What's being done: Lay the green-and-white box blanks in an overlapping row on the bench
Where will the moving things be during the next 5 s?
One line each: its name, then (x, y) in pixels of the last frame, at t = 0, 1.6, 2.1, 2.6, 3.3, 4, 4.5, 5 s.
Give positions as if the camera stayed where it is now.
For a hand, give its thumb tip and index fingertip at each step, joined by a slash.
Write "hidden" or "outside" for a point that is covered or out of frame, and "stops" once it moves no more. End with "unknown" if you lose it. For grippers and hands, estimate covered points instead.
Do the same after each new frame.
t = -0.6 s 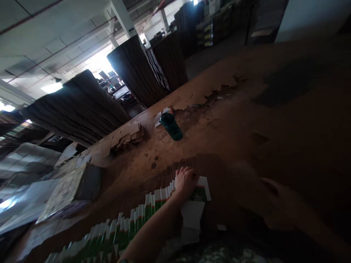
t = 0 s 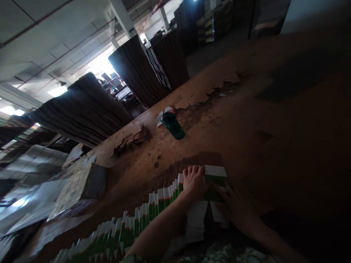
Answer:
left hand: (207, 179)/(204, 170) (207, 180)/(204, 171) (205, 173)/(202, 161) (200, 175)/(200, 177) (211, 183)/(206, 171) (200, 171)/(198, 169) (200, 174)/(201, 177) (210, 182)/(206, 172)
right hand: (217, 201)/(214, 186) (219, 200)/(215, 184) (244, 196)/(232, 180) (267, 181)/(262, 178) (219, 198)/(213, 186) (230, 201)/(233, 209) (219, 202)/(215, 184) (225, 201)/(216, 187)

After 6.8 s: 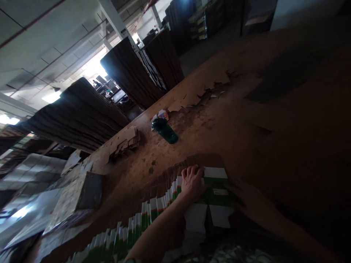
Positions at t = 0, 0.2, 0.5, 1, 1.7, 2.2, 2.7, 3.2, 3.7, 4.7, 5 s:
green-and-white box blank: hidden hidden (205, 194) (211, 201) (210, 200) hidden hidden hidden hidden hidden hidden
left hand: (210, 183)/(205, 168) (210, 183)/(206, 168) (198, 166)/(197, 161) (200, 177)/(200, 179) (211, 190)/(206, 172) (196, 169)/(196, 164) (196, 177)/(197, 178) (199, 179)/(198, 176) (205, 189)/(200, 170) (197, 178)/(197, 179) (196, 178)/(197, 180)

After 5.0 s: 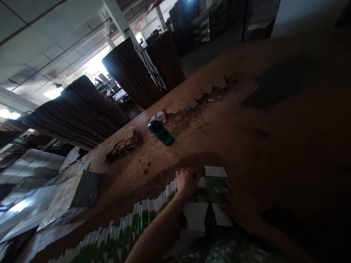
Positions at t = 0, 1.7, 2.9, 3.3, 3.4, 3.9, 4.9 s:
green-and-white box blank: hidden hidden (210, 190) (212, 197) (213, 197) (210, 194) hidden
left hand: (197, 175)/(198, 177) (199, 174)/(199, 175) (199, 166)/(199, 159) (200, 173)/(201, 173) (199, 172)/(199, 174) (203, 175)/(202, 171) (200, 163)/(198, 158)
right hand: (219, 201)/(216, 184) (244, 180)/(236, 175) (220, 193)/(220, 198) (267, 177)/(264, 174) (255, 177)/(248, 175) (216, 197)/(215, 182) (218, 195)/(223, 212)

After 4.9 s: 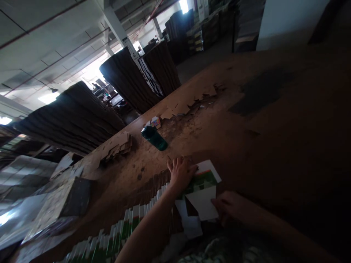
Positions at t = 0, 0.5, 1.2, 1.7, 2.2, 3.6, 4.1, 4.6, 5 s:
green-and-white box blank: (204, 189) (207, 197) (208, 196) hidden hidden hidden hidden hidden hidden
green-and-white box blank: hidden hidden hidden (202, 186) (208, 198) (207, 195) (181, 150) hidden hidden
green-and-white box blank: hidden hidden hidden hidden hidden hidden (212, 191) (220, 181) (208, 194)
left hand: (193, 166)/(192, 161) (195, 176)/(197, 177) (207, 185)/(205, 171) (192, 168)/(193, 162) (196, 176)/(197, 176) (206, 185)/(199, 175) (172, 148)/(164, 141) (179, 163)/(179, 156) (198, 175)/(200, 176)
right hand: (210, 195)/(215, 212) (227, 189)/(219, 182) (246, 195)/(235, 182) (206, 193)/(211, 209) (242, 180)/(234, 177) (222, 191)/(221, 184) (227, 182)/(223, 180) unknown

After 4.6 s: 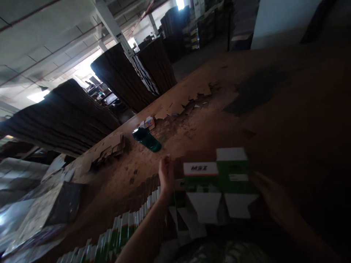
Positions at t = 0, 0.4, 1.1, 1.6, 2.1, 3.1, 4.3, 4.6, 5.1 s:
green-and-white box blank: (218, 184) (206, 198) (205, 196) (204, 199) hidden hidden hidden hidden hidden
left hand: (176, 164)/(177, 157) (196, 177)/(197, 178) (192, 163)/(195, 163) (201, 190)/(201, 173) (192, 178)/(190, 172) (190, 177)/(190, 179) (189, 177)/(190, 176) (188, 176)/(190, 177) (190, 177)/(191, 179)

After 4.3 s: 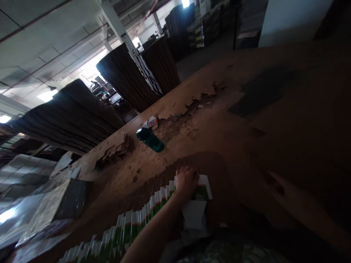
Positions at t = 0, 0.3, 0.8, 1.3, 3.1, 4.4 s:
left hand: (197, 176)/(198, 175) (196, 174)/(197, 176) (197, 175)/(198, 178) (202, 175)/(202, 167) (191, 171)/(196, 169) (193, 176)/(194, 177)
right hand: (262, 180)/(258, 174) (219, 196)/(215, 182) (217, 203)/(211, 187) (212, 199)/(203, 187) (205, 195)/(198, 185) (257, 183)/(257, 175)

